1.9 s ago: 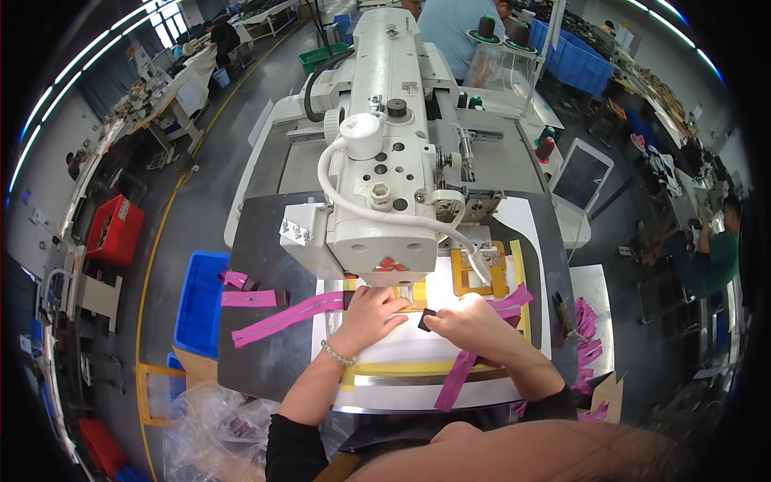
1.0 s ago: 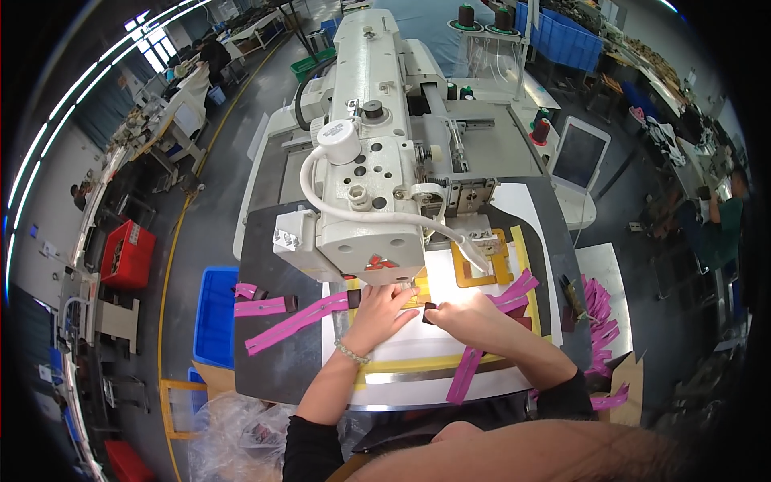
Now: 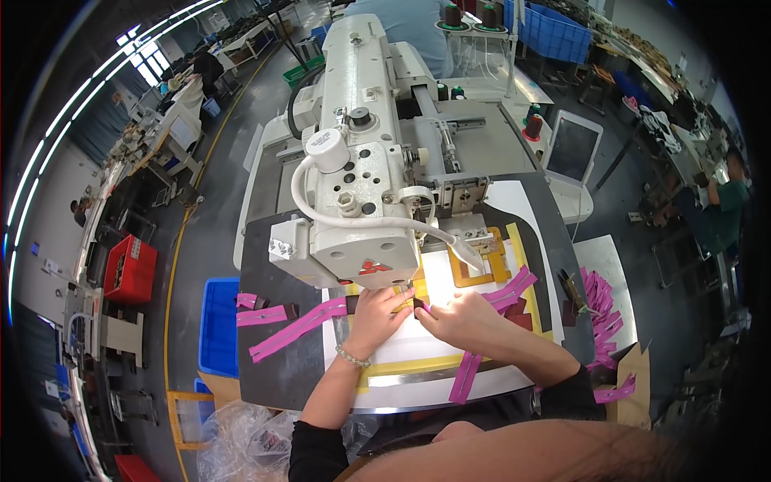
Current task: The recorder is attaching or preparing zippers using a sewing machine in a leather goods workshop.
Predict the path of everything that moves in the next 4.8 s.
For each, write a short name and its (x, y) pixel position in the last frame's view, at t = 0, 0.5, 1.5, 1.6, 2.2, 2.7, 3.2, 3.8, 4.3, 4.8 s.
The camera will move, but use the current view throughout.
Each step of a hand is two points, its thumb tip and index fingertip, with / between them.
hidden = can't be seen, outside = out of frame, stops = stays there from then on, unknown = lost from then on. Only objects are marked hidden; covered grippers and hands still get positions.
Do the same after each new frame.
pink zipper with dark leather end tab: (420, 306) (412, 305) (417, 352) (418, 353) (425, 352) (422, 359) (414, 362) stops
left hand: (408, 310)/(411, 291) (402, 313)/(409, 286) (394, 311)/(390, 303) (394, 315)/(393, 309) (388, 341)/(383, 339) (390, 332)/(385, 335) (389, 328)/(372, 333) (391, 322)/(370, 329) (388, 330)/(365, 328) (387, 333)/(367, 330)
right hand: (438, 320)/(441, 319) (432, 327)/(426, 320) (422, 359)/(415, 325) (422, 357)/(413, 326) (428, 351)/(422, 347) (422, 362)/(425, 349) (421, 364)/(422, 359) (422, 370)/(422, 366) stops

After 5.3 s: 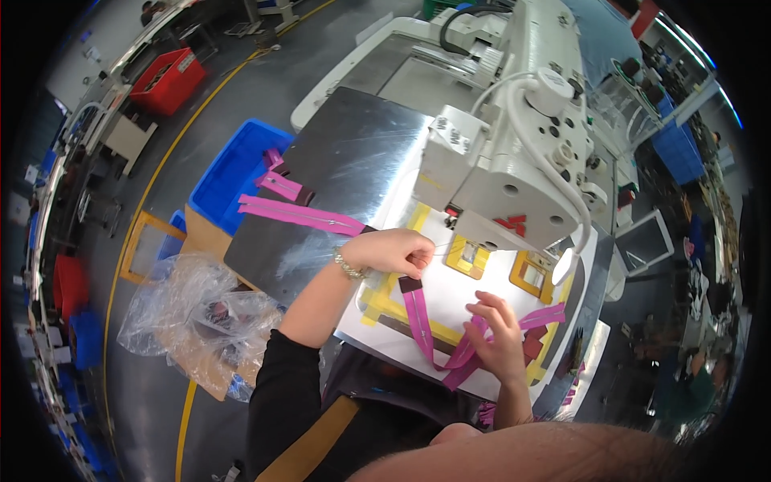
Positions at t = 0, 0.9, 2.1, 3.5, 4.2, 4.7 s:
pink zipper with dark leather end tab: (423, 337) (404, 286) (397, 317) stops
small reddish-brown leather tab: hidden (527, 350) (473, 298) (466, 283) (464, 279) (465, 275)
left hand: (418, 279)/(415, 266) (426, 337)/(439, 330) (461, 303)/(472, 301) (464, 288)/(455, 281) (461, 285)/(454, 282) (462, 281)/(459, 276)
right hand: (467, 327)/(470, 309) (516, 363)/(532, 346) (487, 286)/(468, 295) (463, 292)/(468, 286) (461, 291)/(463, 279) (465, 286)/(467, 280)

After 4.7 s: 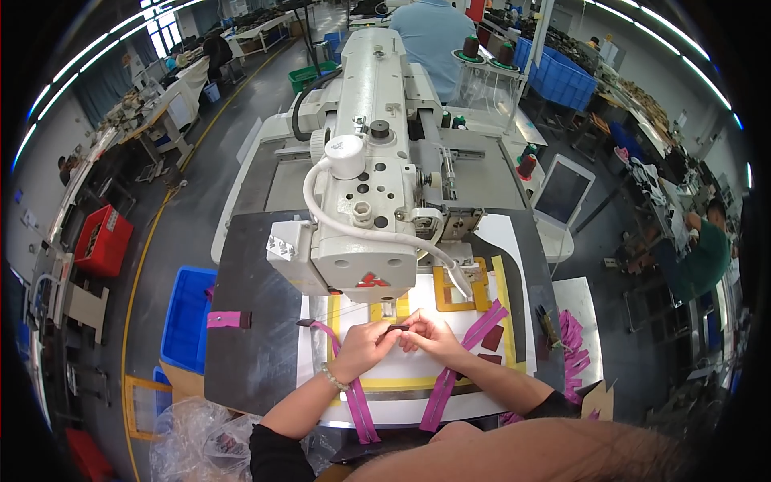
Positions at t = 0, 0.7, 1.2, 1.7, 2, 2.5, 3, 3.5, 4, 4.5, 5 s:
left hand: (397, 333)/(395, 330) (399, 333)/(398, 329) (398, 334)/(398, 329) (399, 331)/(402, 322) (398, 331)/(402, 324) (397, 333)/(393, 335) (399, 337)/(399, 336) (398, 335)/(399, 335) (397, 334)/(398, 335) (395, 345)/(387, 349) (397, 341)/(393, 346)

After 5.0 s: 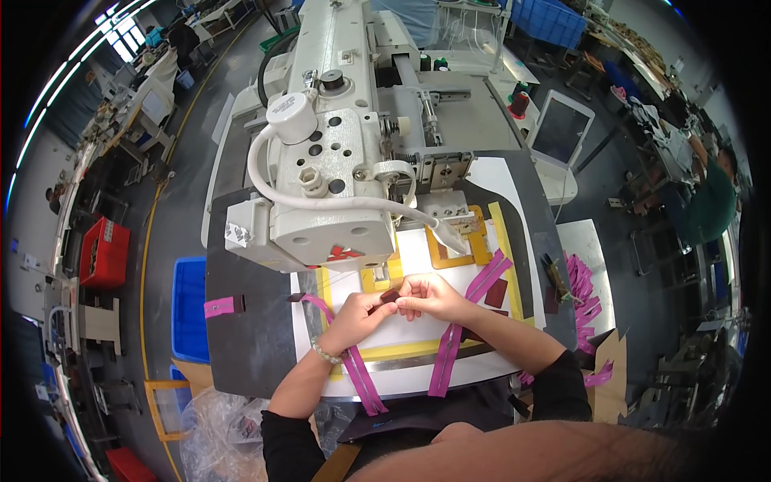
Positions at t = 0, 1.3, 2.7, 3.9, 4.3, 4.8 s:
pink zipper: (455, 328) (455, 328) (455, 328) (455, 328) (455, 328) (449, 307)
small reddish-brown leather tab: (390, 295) (387, 299) (382, 271) (380, 273) stops
left hand: (394, 304)/(391, 309) (382, 297)/(373, 302) (379, 292)/(380, 273) (373, 300)/(377, 278) (372, 300)/(376, 279) (408, 327)/(403, 310)
right hand: (398, 302)/(402, 305) (389, 300)/(400, 302) (387, 271)/(399, 276) (407, 285)/(396, 277) (475, 294)/(464, 285) (449, 304)/(456, 306)

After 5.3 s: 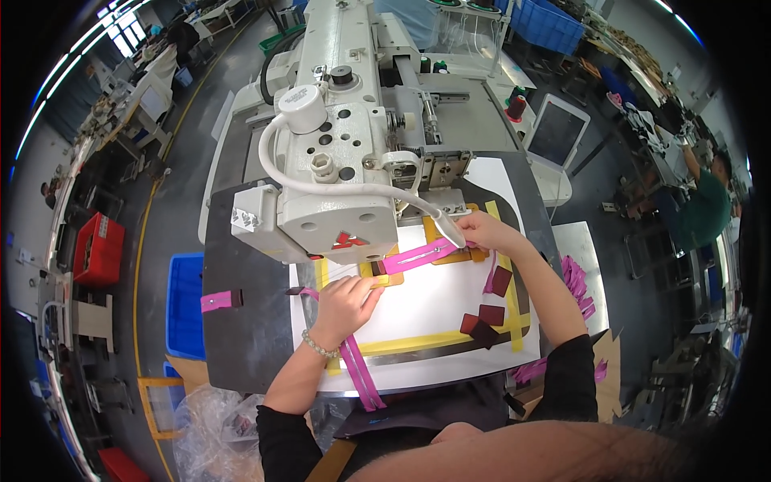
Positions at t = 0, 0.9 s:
pink zipper: (436, 249) (468, 249)
right hand: (454, 236)/(459, 243) (394, 281)/(379, 274)

